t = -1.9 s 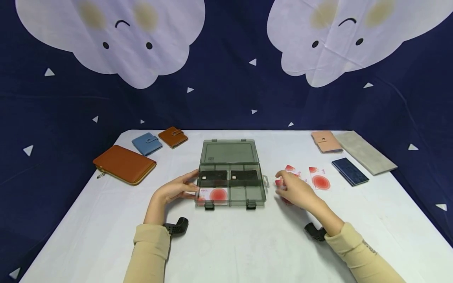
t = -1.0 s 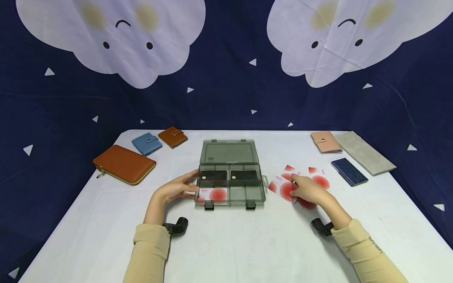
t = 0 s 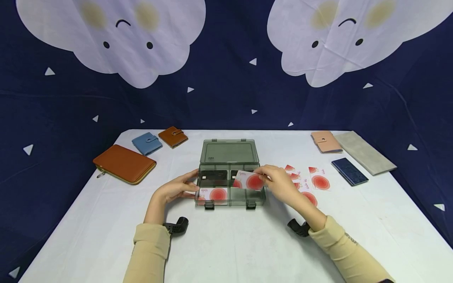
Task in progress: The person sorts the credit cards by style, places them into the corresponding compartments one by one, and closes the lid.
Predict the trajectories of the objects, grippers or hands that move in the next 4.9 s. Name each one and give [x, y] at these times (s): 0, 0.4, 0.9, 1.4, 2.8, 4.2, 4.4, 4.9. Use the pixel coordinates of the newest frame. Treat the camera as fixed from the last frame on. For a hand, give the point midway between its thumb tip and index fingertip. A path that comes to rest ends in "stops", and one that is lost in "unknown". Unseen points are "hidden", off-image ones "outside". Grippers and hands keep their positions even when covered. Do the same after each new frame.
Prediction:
red and white credit card: [248, 181] [245, 194] stops
red and white credit card: [305, 196] [305, 196] [305, 196] [305, 196] [284, 177] [246, 166] [230, 178] [214, 193]
right hand: [258, 176] [252, 188] [253, 189] [262, 185] [287, 179] [253, 162] [241, 172] [224, 187]

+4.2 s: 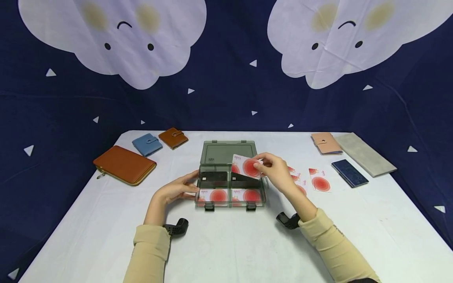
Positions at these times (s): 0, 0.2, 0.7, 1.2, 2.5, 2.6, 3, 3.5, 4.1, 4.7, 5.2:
red and white credit card: [246, 167] [231, 179] [214, 194] stops
red and white credit card: [299, 186] [299, 186] [299, 186] [299, 186] [297, 187] [297, 187] [296, 184] [286, 180] [251, 172] [245, 195] [246, 196]
right hand: [253, 163] [241, 173] [224, 188] [223, 191] [293, 184] [296, 185] [297, 185] [288, 170] [256, 166] [245, 188] [253, 181]

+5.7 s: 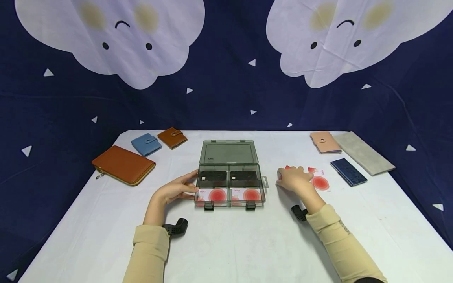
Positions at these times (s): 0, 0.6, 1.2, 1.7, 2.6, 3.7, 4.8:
red and white credit card: [289, 175] [279, 174] [282, 174] [279, 164] [231, 180] [212, 195] [212, 195]
right hand: [278, 180] [275, 179] [287, 177] [286, 162] [236, 172] [224, 191] [310, 175]

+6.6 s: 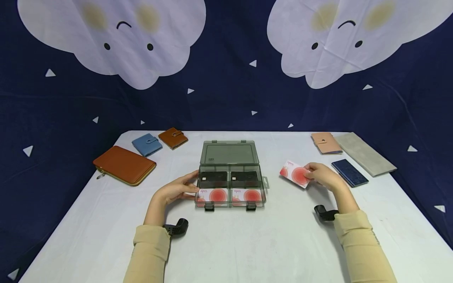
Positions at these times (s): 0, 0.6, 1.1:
red and white credit card: hidden [248, 183] [246, 195]

